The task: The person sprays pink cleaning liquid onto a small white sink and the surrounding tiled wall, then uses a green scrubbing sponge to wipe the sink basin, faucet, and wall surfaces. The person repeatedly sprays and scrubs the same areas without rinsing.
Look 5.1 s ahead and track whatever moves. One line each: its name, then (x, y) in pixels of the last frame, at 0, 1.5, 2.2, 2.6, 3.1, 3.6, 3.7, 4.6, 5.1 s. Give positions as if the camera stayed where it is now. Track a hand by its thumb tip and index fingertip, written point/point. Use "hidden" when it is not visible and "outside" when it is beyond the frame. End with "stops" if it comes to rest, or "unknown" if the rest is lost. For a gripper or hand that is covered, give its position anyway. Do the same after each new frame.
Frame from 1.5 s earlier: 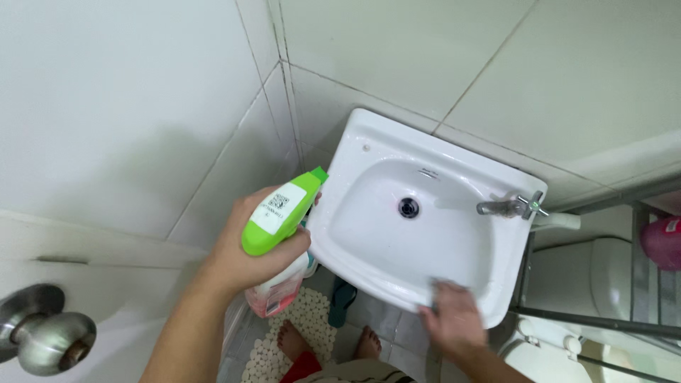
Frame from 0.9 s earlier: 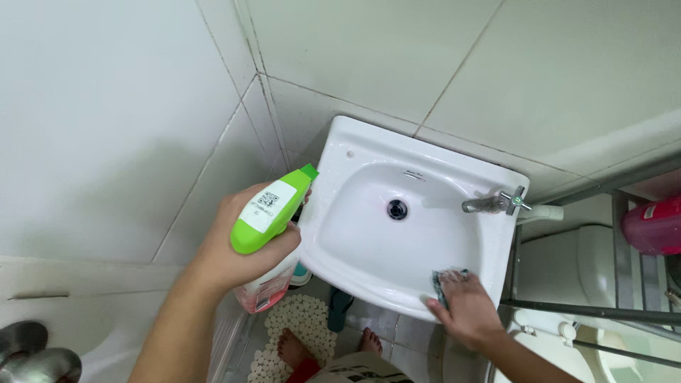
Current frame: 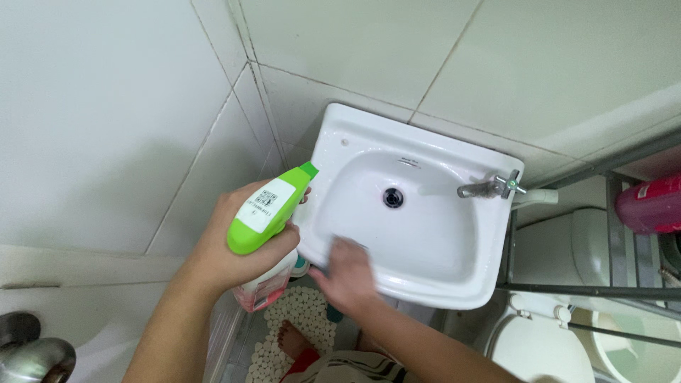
spray bottle of pink cleaner with green trigger head: (266, 223) (253, 230) (257, 234) (248, 242) (277, 230) (345, 252) (346, 254) (301, 245) (304, 166)
green scrubbing sponge: (347, 251) (451, 304) (428, 282) (414, 270) (332, 241) (385, 253) (395, 256) (482, 275) (508, 148)
left hand: (294, 232)/(303, 196) (282, 239)/(287, 206) (280, 246)/(281, 198) (272, 257)/(274, 207) (301, 247)/(306, 196) (371, 267)/(378, 232) (370, 268)/(378, 234) (328, 253)/(336, 221) (328, 177)/(336, 152)
right hand: (318, 275)/(341, 239) (429, 271)/(437, 272) (309, 231)/(334, 198) (390, 274)/(408, 235) (320, 247)/(342, 210) (452, 239)/(447, 212) (452, 232)/(449, 208) (460, 270)/(494, 248) (496, 156)/(515, 142)

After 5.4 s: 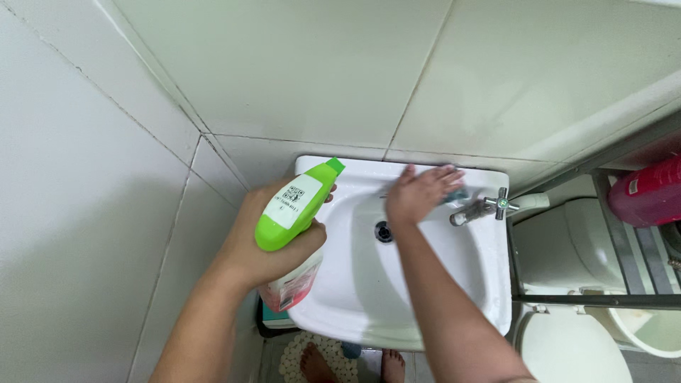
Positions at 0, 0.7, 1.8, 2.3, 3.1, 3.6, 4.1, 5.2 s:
spray bottle of pink cleaner with green trigger head: (292, 219) (289, 221) (322, 234) (334, 256) (327, 247) (288, 249) (290, 247) (284, 238)
green scrubbing sponge: (454, 193) (341, 202) (375, 199) (442, 266) (367, 200) (380, 204) (403, 216) (407, 195)
left hand: (318, 230)/(327, 196) (314, 229)/(319, 203) (327, 253)/(332, 211) (376, 255)/(377, 233) (337, 260)/(335, 211) (303, 261)/(298, 213) (304, 261)/(303, 211) (302, 246)/(298, 204)
right hand: (406, 166)/(447, 166) (311, 216)/(342, 200) (402, 194)/(401, 193) (465, 261)/(459, 258) (381, 192)/(378, 190) (392, 198)/(395, 197) (414, 213)/(417, 209) (384, 168)/(404, 197)

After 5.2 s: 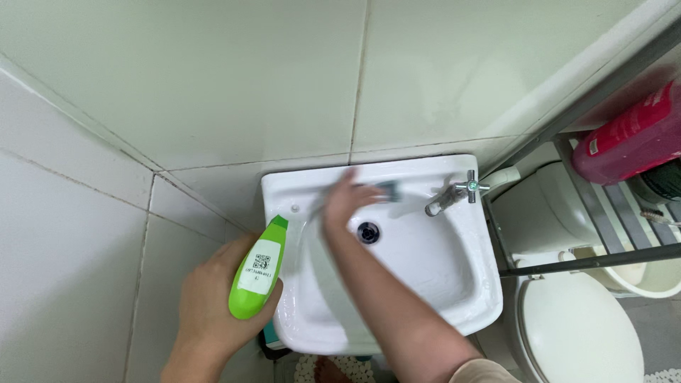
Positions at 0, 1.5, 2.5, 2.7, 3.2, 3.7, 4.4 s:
spray bottle of pink cleaner with green trigger head: (256, 274) (255, 286) (298, 267) (296, 264) (291, 274) (300, 267) (308, 273)
green scrubbing sponge: (383, 191) (333, 263) (334, 290) (423, 274) (410, 223) (349, 259) (353, 213)
left hand: (277, 280)/(266, 235) (277, 298)/(260, 241) (310, 284)/(301, 228) (309, 275)/(302, 228) (302, 282)/(293, 234) (314, 276)/(305, 228) (320, 282)/(312, 234)
right hand: (355, 170)/(381, 194) (311, 275)/(325, 255) (314, 310)/(320, 299) (395, 298)/(412, 290) (414, 231)/(412, 225) (354, 263)/(354, 260) (342, 228)/(353, 221)

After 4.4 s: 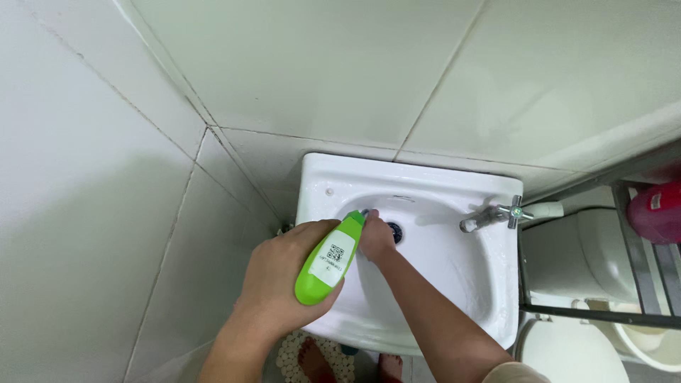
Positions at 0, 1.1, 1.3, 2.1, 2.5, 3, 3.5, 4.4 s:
spray bottle of pink cleaner with green trigger head: (328, 263) (321, 275) (319, 275) (456, 285) (454, 307) (489, 300) (390, 277) (387, 248)
green scrubbing sponge: (367, 216) hidden hidden (498, 274) (424, 304) (437, 301) stops
toothbrush: hidden hidden hidden hidden hidden outside (577, 342) (465, 250)
left hand: (338, 275)/(339, 225) (331, 292)/(336, 231) (332, 290)/(337, 232) (458, 313)/(477, 262) (462, 335)/(479, 271) (497, 328)/(503, 270) (402, 303)/(402, 250) (419, 257)/(424, 242)
right hand: (354, 229)/(366, 224) (446, 249)/(446, 236) (450, 278)/(451, 270) (508, 283)/(505, 278) (442, 330)/(448, 314) outside (586, 354)/(591, 368) (460, 255)/(462, 248)

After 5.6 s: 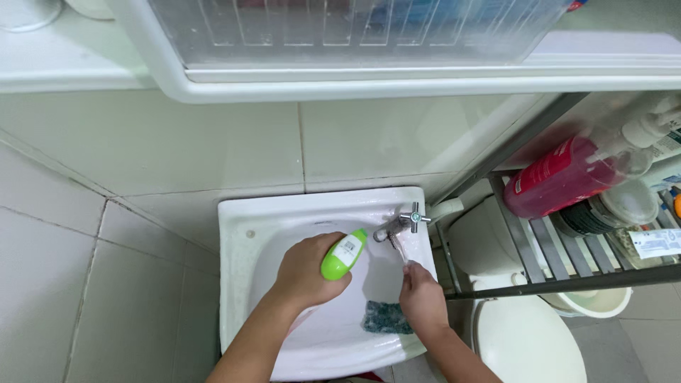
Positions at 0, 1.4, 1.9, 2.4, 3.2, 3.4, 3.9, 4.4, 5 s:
spray bottle of pink cleaner with green trigger head: (338, 260) (340, 250) (335, 252) (341, 248) (330, 253) (317, 249) (339, 254) (342, 274) (333, 288)
toothbrush: (402, 253) (411, 242) (413, 247) (409, 233) (407, 236) (417, 241) (407, 243) (410, 260) (412, 265)
left hand: (347, 270)/(350, 241) (348, 264)/(353, 233) (343, 266)/(346, 233) (349, 265)/(354, 232) (333, 270)/(339, 234) (328, 268)/(330, 230) (344, 274)/(350, 237) (352, 291)/(361, 265) (355, 291)/(363, 276)
right hand: (408, 268)/(408, 261) (412, 250)/(413, 252) (417, 257)/(421, 261) (411, 243)/(414, 249) (410, 248)/(414, 252) (420, 260)/(424, 265) (413, 255)/(416, 259) (416, 269)/(416, 264) (407, 275)/(406, 265)

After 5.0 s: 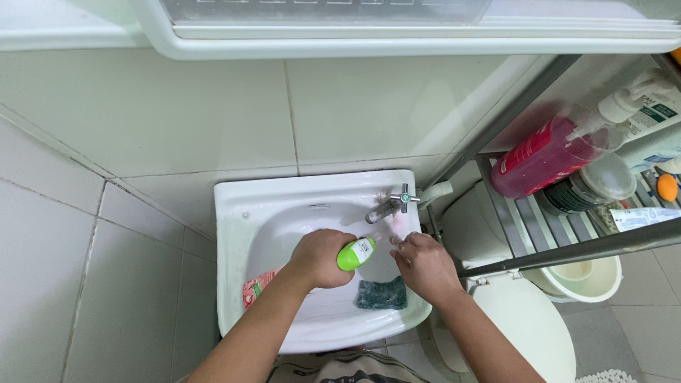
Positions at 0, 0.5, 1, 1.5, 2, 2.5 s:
spray bottle of pink cleaner with green trigger head: (325, 266) (320, 242) (322, 231) (313, 232) (320, 230) (317, 237)
toothbrush: (402, 245) (430, 206) (417, 214) (418, 233) (377, 223) (386, 228)
left hand: (346, 269)/(354, 255) (325, 257)/(331, 230) (331, 248)/(335, 211) (325, 248)/(332, 218) (332, 246)/(337, 208) (325, 254)/(330, 217)
right hand: (397, 254)/(397, 245) (440, 212)/(439, 210) (424, 215)/(423, 212) (423, 238)/(427, 234) (375, 247)/(375, 231) (380, 244)/(394, 222)

